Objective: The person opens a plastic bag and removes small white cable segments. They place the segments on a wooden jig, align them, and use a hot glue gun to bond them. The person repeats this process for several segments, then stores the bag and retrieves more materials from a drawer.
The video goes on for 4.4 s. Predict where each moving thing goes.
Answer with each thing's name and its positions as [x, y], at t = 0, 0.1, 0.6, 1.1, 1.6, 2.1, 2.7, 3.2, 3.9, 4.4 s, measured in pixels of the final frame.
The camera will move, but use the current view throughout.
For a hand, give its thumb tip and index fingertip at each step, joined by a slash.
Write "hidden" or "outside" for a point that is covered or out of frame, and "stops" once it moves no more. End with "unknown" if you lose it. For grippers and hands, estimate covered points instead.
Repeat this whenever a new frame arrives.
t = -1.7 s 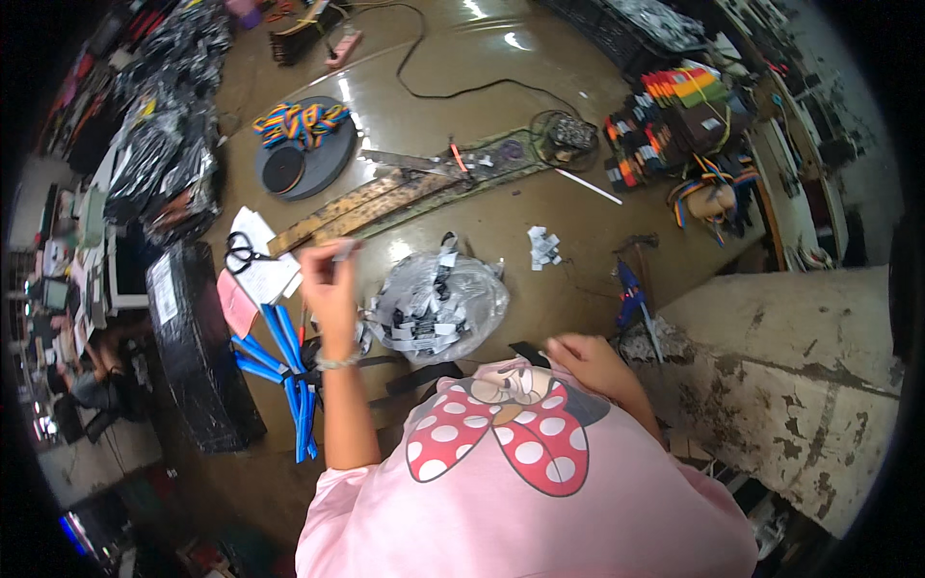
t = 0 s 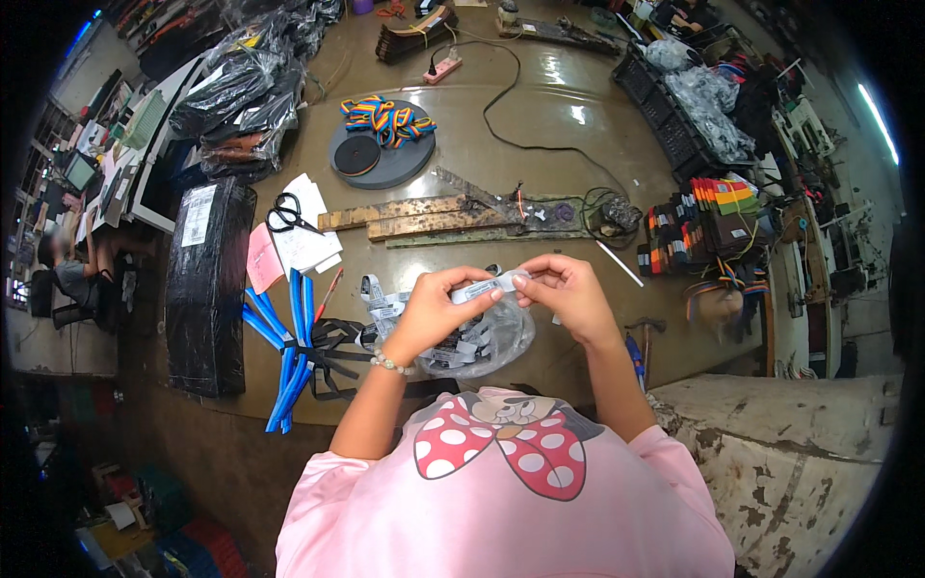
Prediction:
white printed label strip: [486, 288] [489, 283] [502, 281] [488, 277] [507, 232] [505, 214] [498, 219] [513, 213] [507, 221] [505, 218]
left hand: [494, 293]/[489, 285] [483, 290]/[480, 284] [486, 289]/[483, 286] [457, 283]/[452, 280] [508, 232]/[502, 232] [501, 211]/[500, 215] stops
right hand: [518, 284]/[516, 273] [526, 276]/[522, 266] [523, 283]/[518, 271] [531, 272]/[526, 263] [525, 226]/[520, 227] [521, 209]/[518, 213] [529, 220]/[533, 223] [538, 202]/[535, 208] [535, 214]/[536, 220] [523, 213]/[518, 215]

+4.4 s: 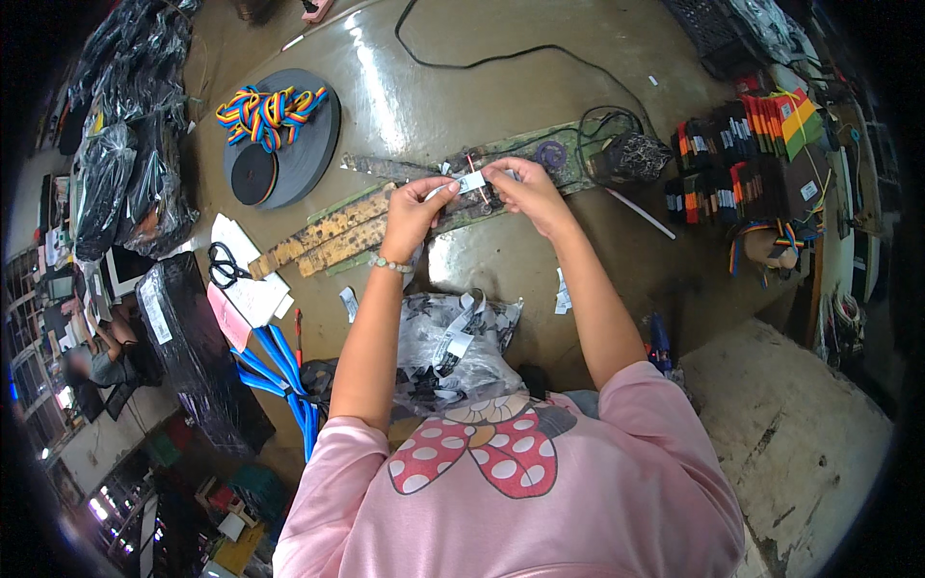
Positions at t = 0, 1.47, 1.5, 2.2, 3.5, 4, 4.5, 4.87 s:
bunch of cut white labels: [504, 173] [535, 169] [534, 169] [515, 164] [537, 170] [537, 170] [503, 169] [500, 173]
right hand: [487, 177]/[482, 176] [508, 170]/[513, 172] [508, 169]/[513, 171] [500, 165]/[497, 165] [512, 169]/[515, 172] [513, 169]/[515, 169] [480, 169]/[478, 169] [479, 172]/[482, 173]

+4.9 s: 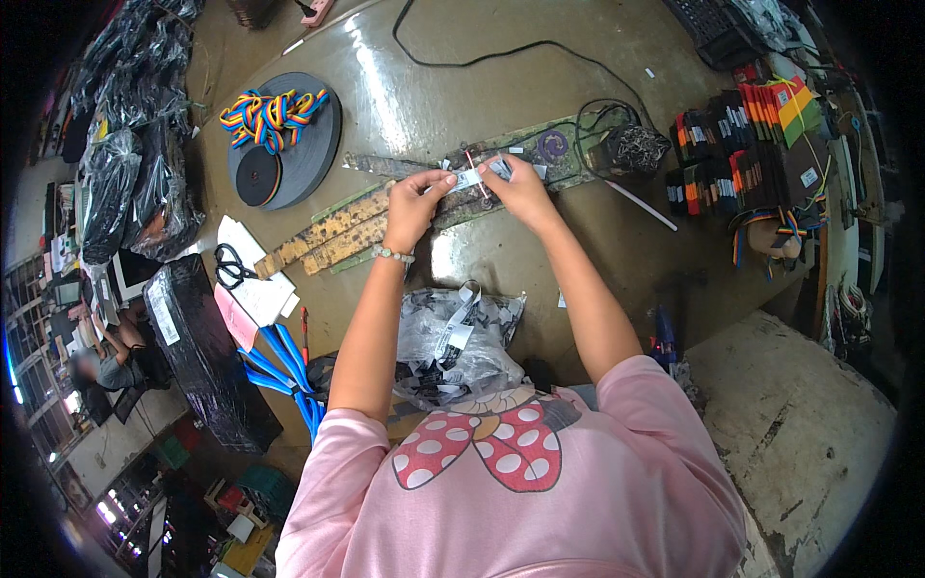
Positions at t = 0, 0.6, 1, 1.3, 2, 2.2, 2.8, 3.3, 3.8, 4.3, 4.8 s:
white printed label strip: [465, 179] [461, 179] [469, 174] [477, 180] [476, 177] [474, 176] [468, 178] [465, 180] [439, 196] [469, 187] [448, 202]
bunch of cut white labels: [500, 169] [501, 170] [512, 167] [534, 165] [537, 162] [535, 161] [517, 158] [502, 168] [550, 173] [545, 173] [520, 172]
left hand: [453, 179]/[451, 179] [451, 179]/[448, 181] [458, 175]/[458, 174] [456, 188]/[453, 188] [454, 186]/[451, 187] [451, 187]/[451, 186] [455, 182]/[454, 181] [457, 182]/[456, 184] [427, 204]/[428, 200] [438, 194]/[440, 198] [426, 201]/[422, 211]
right hand: [479, 169]/[483, 170] [485, 171]/[493, 170] [484, 166]/[493, 166] [501, 165]/[511, 169] [508, 163]/[516, 168] [505, 165]/[511, 166] [491, 164]/[491, 160] [480, 171]/[483, 173] [532, 175]/[542, 172] [511, 172]/[515, 172] [484, 172]/[490, 174]

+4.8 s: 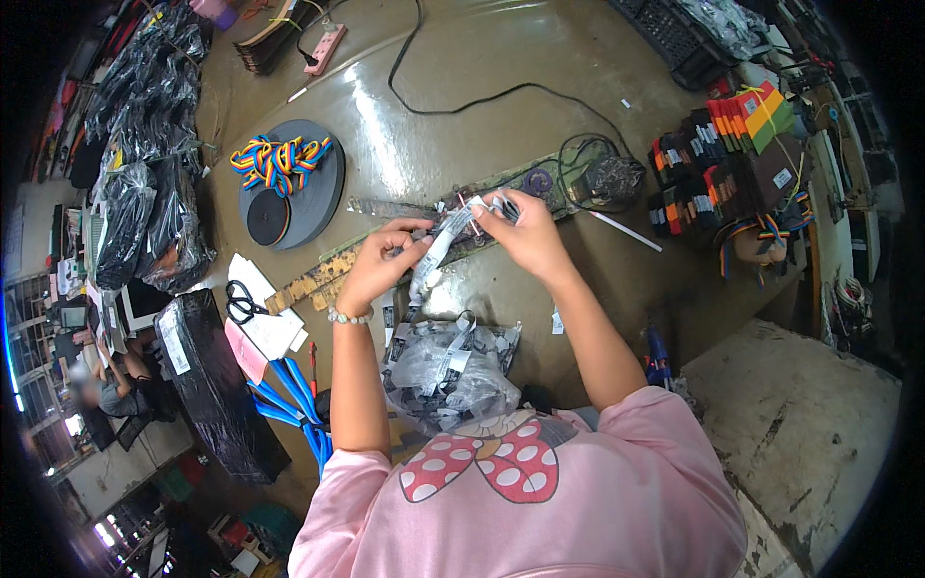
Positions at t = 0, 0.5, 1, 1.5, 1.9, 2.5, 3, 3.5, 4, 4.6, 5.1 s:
white printed label strip: [444, 240] [460, 216] [470, 215] [461, 220] [363, 331] [332, 438] [388, 356] hidden hidden hidden hidden
clear plastic bag of labels: [449, 376] [449, 376] [449, 376] [449, 376] [449, 376] [449, 376] [464, 370] [461, 389] [457, 396] stops
bunch of cut white labels: [506, 210] [519, 197] [530, 199] [531, 199] [554, 294] [564, 307] stops
left hand: [424, 240]/[421, 250] [433, 228]/[435, 235] [446, 228]/[445, 225] [444, 227]/[444, 224] [359, 320]/[351, 307] [307, 447]/[316, 409] [406, 362]/[397, 355] [471, 411]/[458, 388] [374, 450]/[354, 429] [454, 452]/[442, 452] [432, 457]/[432, 451]
right hand: [474, 211]/[480, 212] [487, 201]/[490, 202] [503, 203]/[505, 205] [504, 205]/[509, 208] [544, 303]/[564, 272] [433, 314]/[437, 304] [493, 360]/[494, 331] [503, 403]/[508, 374] [536, 400]/[534, 383] [519, 409]/[524, 404] [499, 397]/[505, 396]

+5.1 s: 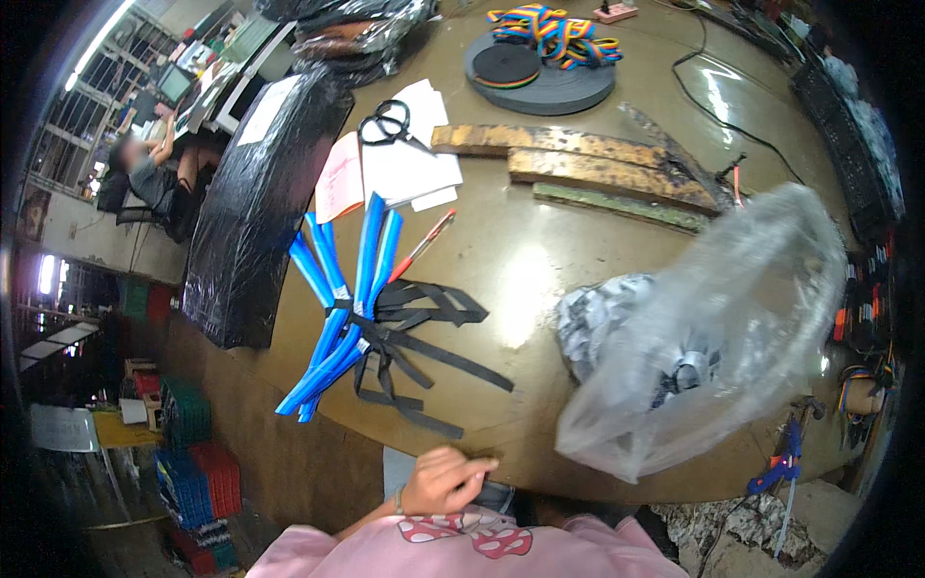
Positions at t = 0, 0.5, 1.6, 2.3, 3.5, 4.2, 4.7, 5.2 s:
wooden drawer: hidden [606, 480] [622, 547] stops
small clear bag of label rolls: hidden hidden [656, 476] [643, 496] [654, 488] [631, 508] [645, 511] [673, 502]
shiny blue packet: hidden hidden [609, 496] [616, 504] [616, 504] [616, 504] [635, 504] [623, 521]
left hand: [482, 470]/[491, 461] [469, 443]/[478, 441] [586, 496]/[606, 486] [606, 500]/[631, 486] [591, 552]/[625, 527] [588, 517]/[605, 494] [596, 533]/[624, 507] [600, 502]/[609, 489]
right hand: [538, 454]/[541, 457] [645, 456]/[635, 437] [646, 488]/[684, 472] [609, 500]/[621, 498] [617, 484]/[619, 467] [638, 517]/[642, 514] [668, 528]/[673, 525] [642, 503]/[646, 498]

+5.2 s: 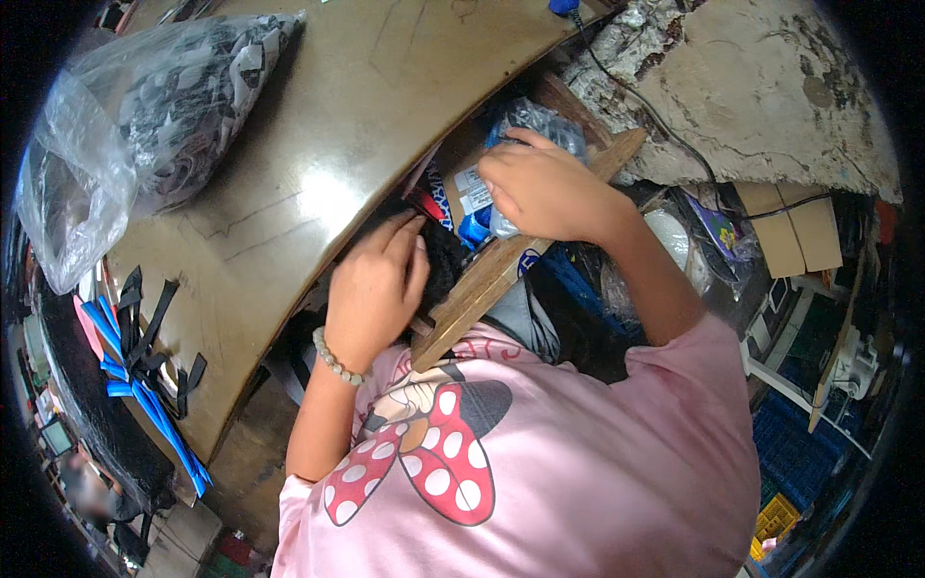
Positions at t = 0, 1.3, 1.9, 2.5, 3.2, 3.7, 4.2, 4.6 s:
wooden drawer: [523, 253] [523, 253] [523, 253] [523, 253] [523, 253] [527, 248] [466, 206] [332, 265]
small clear bag of label rolls: [532, 144] [533, 156] [513, 149] [486, 178] [487, 148] [502, 148] hidden hidden
left hand: [419, 247]/[416, 224] [442, 190]/[417, 175] [411, 165]/[394, 155] [420, 217]/[408, 186] [398, 251]/[418, 199] [434, 261]/[438, 238] [314, 380]/[304, 356] [243, 427]/[250, 385]
right hand: [495, 189]/[494, 179] [468, 163]/[471, 159] [466, 152]/[460, 146] [482, 118]/[490, 108] [494, 98]/[485, 86] [559, 274]/[571, 232] [512, 233]/[488, 184] [390, 309]/[380, 296]

